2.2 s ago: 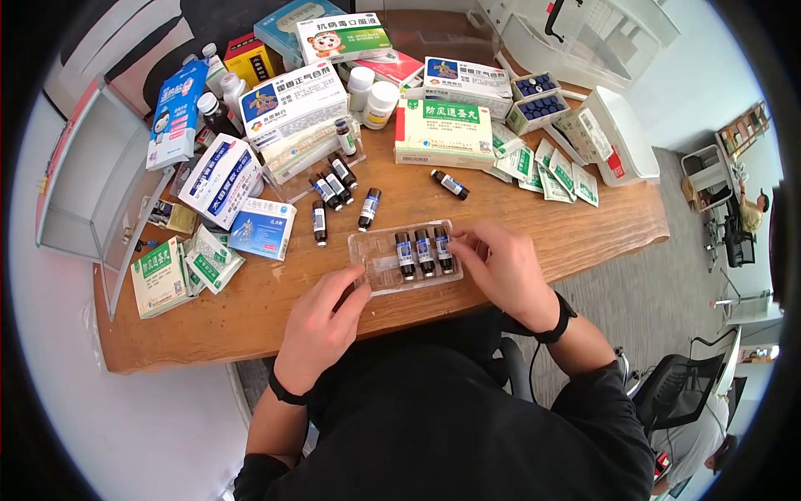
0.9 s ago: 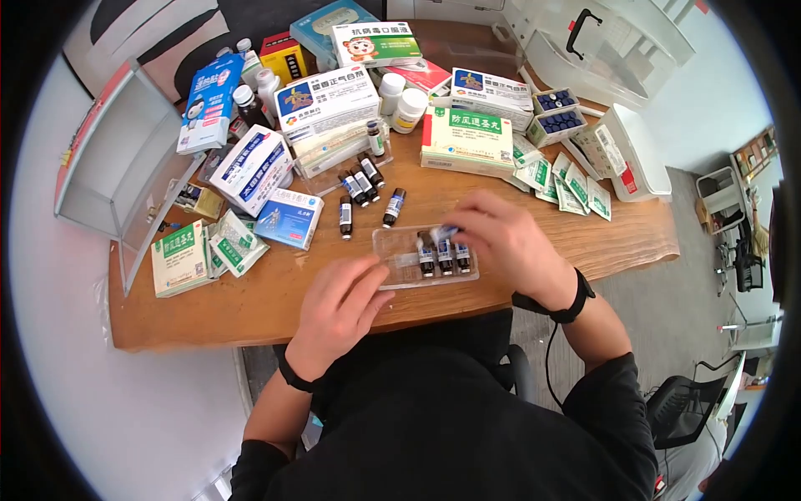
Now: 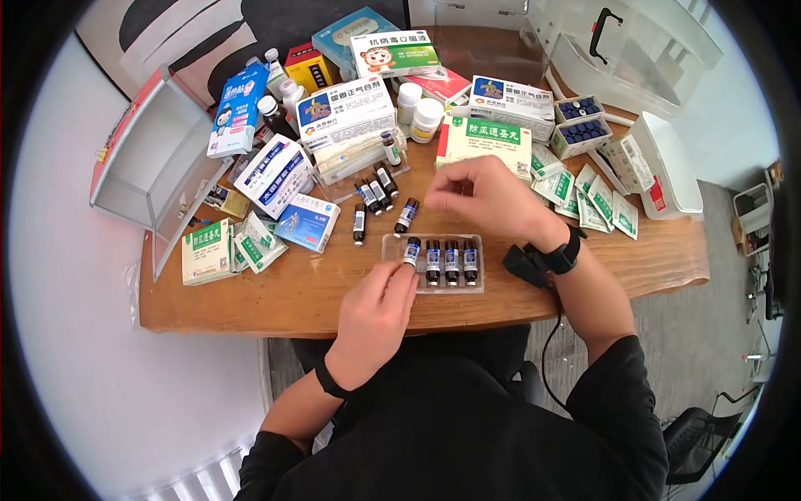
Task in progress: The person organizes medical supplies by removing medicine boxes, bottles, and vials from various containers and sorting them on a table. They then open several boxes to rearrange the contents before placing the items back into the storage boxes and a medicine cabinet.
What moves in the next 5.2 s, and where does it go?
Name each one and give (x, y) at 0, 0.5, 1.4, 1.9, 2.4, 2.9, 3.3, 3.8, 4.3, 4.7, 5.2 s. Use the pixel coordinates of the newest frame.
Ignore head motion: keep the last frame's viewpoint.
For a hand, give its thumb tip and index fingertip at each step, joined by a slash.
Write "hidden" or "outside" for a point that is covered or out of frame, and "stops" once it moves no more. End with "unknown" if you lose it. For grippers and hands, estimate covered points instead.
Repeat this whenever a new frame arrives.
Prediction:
brown vial with blue label: (411, 253) (414, 250) (432, 268) stops
brown vial with blue label: (407, 217) (407, 217) (402, 227) (410, 243) (418, 261) (417, 264) (416, 267) stops
left hand: (414, 279)/(408, 271) (415, 291)/(417, 271) (394, 233)/(421, 210) (394, 234)/(410, 222) (399, 284)/(413, 273) (408, 292)/(410, 269) (406, 286)/(410, 271) (382, 270)/(386, 244) (362, 256)/(355, 220) (368, 221)/(350, 205) (335, 201)/(329, 188)
right hand: (429, 198)/(431, 198) (432, 241)/(439, 232) (450, 248)/(452, 237) (455, 248)/(456, 238) (455, 250)/(456, 240) (454, 250)/(456, 241) (454, 250)/(456, 241) (455, 249)/(457, 239) (442, 232)/(443, 221) (377, 196)/(404, 180) (354, 203)/(396, 185)

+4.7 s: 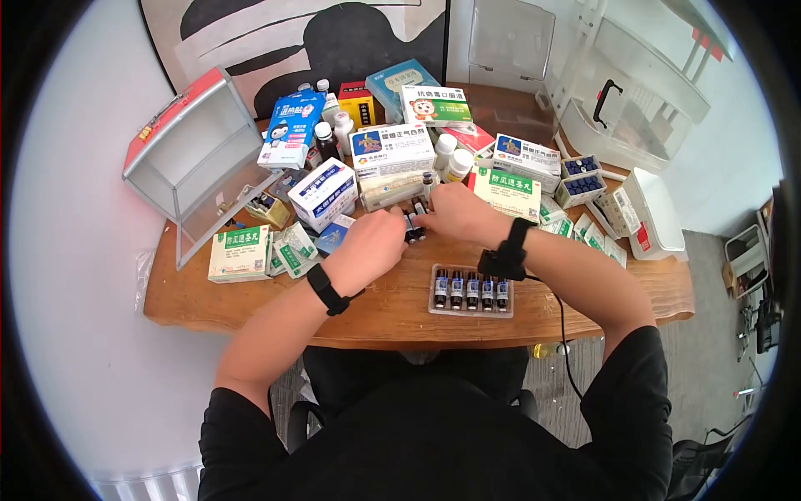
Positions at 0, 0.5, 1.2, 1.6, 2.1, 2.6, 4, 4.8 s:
brown vial with blue label: hidden hidden hidden hidden hidden (423, 220) (443, 246) (443, 247)
brown vial with blue label: (408, 225) (406, 236) (424, 224) (433, 218) (495, 243) (469, 225) (478, 227) (477, 229)
brown vial with blue label: (417, 224) hidden hidden hidden (501, 233) (475, 209) (485, 212) (485, 214)
brown vial with blue label: (419, 209) hidden hidden hidden (516, 233) (491, 208) (500, 212) (501, 212)
clear plastic tray with green-label vial: hidden hidden (401, 207) (403, 206) (425, 243) stops
left hand: (404, 245)/(390, 229) (380, 224)/(375, 212) (375, 194)/(373, 189) (374, 190)/(374, 189) (408, 222)/(400, 217) (426, 231)/(426, 218) (443, 253)/(439, 233) (435, 253)/(436, 231)
right hand: (415, 225)/(437, 214) (394, 229)/(429, 219) (429, 228)/(429, 208) (441, 231)/(449, 219) (496, 242)/(495, 237) (472, 220)/(475, 224) (480, 224)/(479, 224) (479, 225)/(477, 226)

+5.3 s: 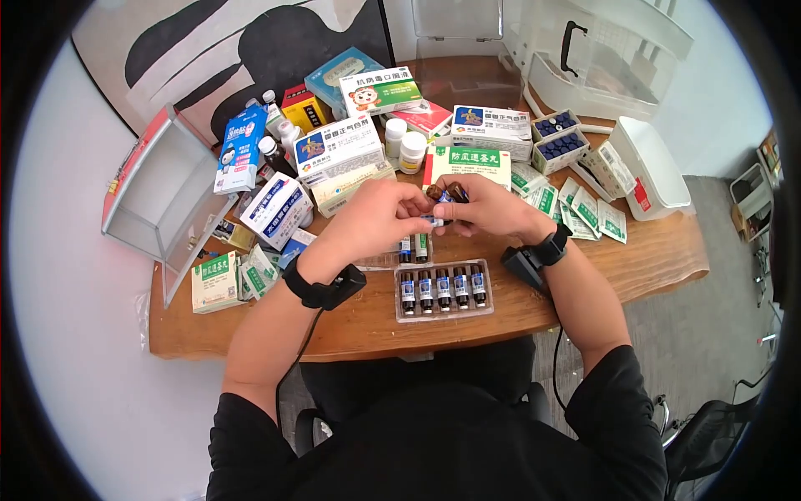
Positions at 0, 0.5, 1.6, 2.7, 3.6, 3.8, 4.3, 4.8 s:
brown vial with blue label: (433, 222) (379, 222) (383, 246) stops
brown vial with blue label: (441, 195) (441, 185) (433, 203) (381, 192) (378, 198) (366, 196) (362, 224) (360, 252)
brown vial with blue label: (457, 193) (459, 186) (452, 200) (413, 182) (406, 189) (404, 182) (408, 187) (408, 192)
left hand: (427, 229)/(423, 215) (377, 237)/(375, 221) (379, 237)/(383, 230) (399, 240)/(391, 217) (384, 227)/(376, 200) (372, 217)/(366, 196) (365, 236)/(379, 215) (368, 251)/(374, 238)
right hand: (432, 212)/(431, 211) (433, 196)/(436, 200) (430, 218)/(430, 216) (394, 212)/(391, 193) (390, 220)/(392, 198) (388, 213)/(392, 192) (393, 214)/(400, 199) (395, 222)/(410, 201)

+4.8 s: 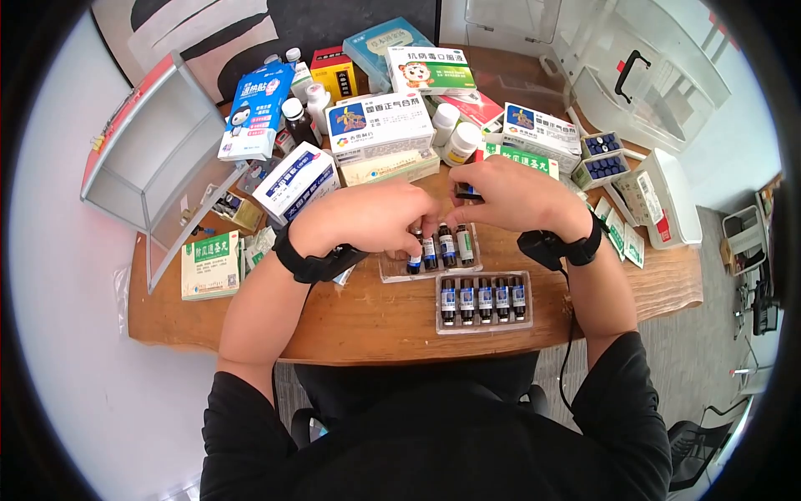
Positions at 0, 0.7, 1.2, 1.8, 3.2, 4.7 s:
brown vial with blue label: (467, 192) (461, 207) (456, 216) (449, 205) (395, 262) (395, 273)
left hand: (414, 252)/(420, 237) (403, 252)/(410, 235) (404, 259)/(410, 231) (435, 225)/(422, 192) (393, 245)/(385, 233) (362, 155)/(359, 108)
right hand: (450, 223)/(466, 201) (454, 228)/(455, 212) (454, 235)/(445, 219) (440, 224)/(440, 192) (469, 224)/(468, 216) (548, 134)/(546, 130)

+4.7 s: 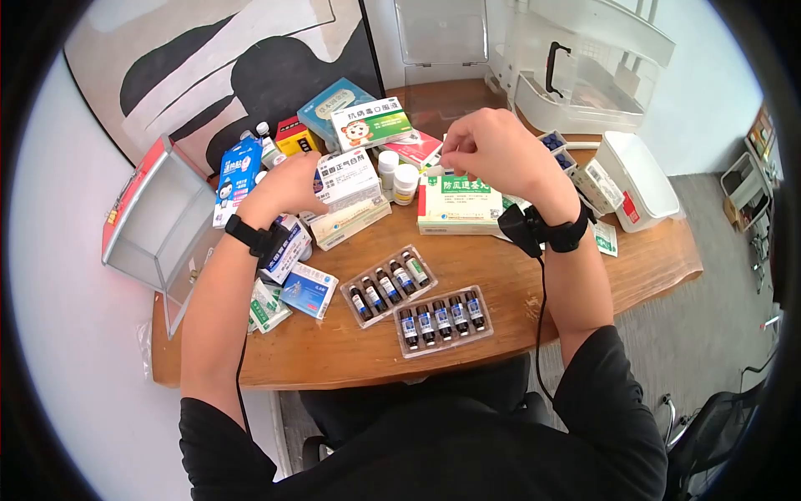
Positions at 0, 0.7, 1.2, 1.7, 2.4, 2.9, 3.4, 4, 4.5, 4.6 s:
white and blue medicine box: (477, 154) (477, 154) (480, 153) (481, 144) (368, 304) (381, 294) (370, 309) (341, 303) (338, 315) (336, 319)
left hand: (322, 210)/(314, 171) (276, 258)/(259, 213) (354, 355)/(333, 322) (350, 348)/(330, 322) (341, 357)/(297, 326) (339, 363)/(302, 335) (327, 330)/(301, 270) (305, 311)/(303, 284) (316, 317)/(301, 283) (313, 315)/(297, 287)
right hand: (451, 160)/(452, 156) (484, 113)/(485, 112) (503, 159)/(498, 123) (497, 166)/(480, 121) (417, 318)/(350, 261) (406, 343)/(378, 257) (371, 274)/(378, 305) (387, 314)/(376, 300) (397, 320)/(387, 303) (399, 319)/(388, 304)

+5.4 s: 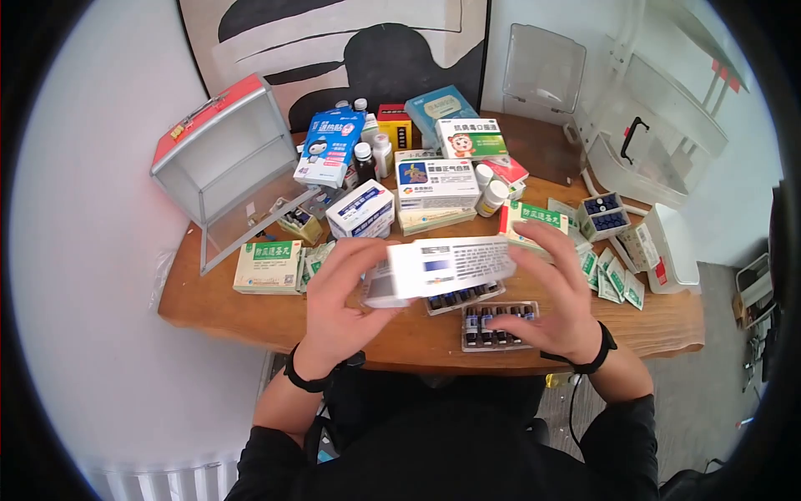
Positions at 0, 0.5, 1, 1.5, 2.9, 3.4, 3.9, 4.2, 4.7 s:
white and blue medicine box: (441, 268) (436, 273) (446, 285) (453, 288) (466, 293) (459, 290) (443, 317) (343, 322) (406, 328)
left hand: (400, 294)/(390, 247) (409, 272)/(413, 249) (431, 319)/(439, 263) (435, 317)/(450, 277) (453, 343)/(459, 279) (428, 302)/(415, 239) (395, 342)/(395, 257) (355, 341)/(348, 283) (381, 349)/(370, 278)
right hand: (491, 319)/(511, 250) (475, 317)/(477, 268) (477, 319)/(476, 269) (478, 324)/(473, 277) (477, 327)/(494, 251) (472, 318)/(476, 235) (467, 315)/(459, 272) (509, 341)/(517, 274) (477, 377)/(482, 336)

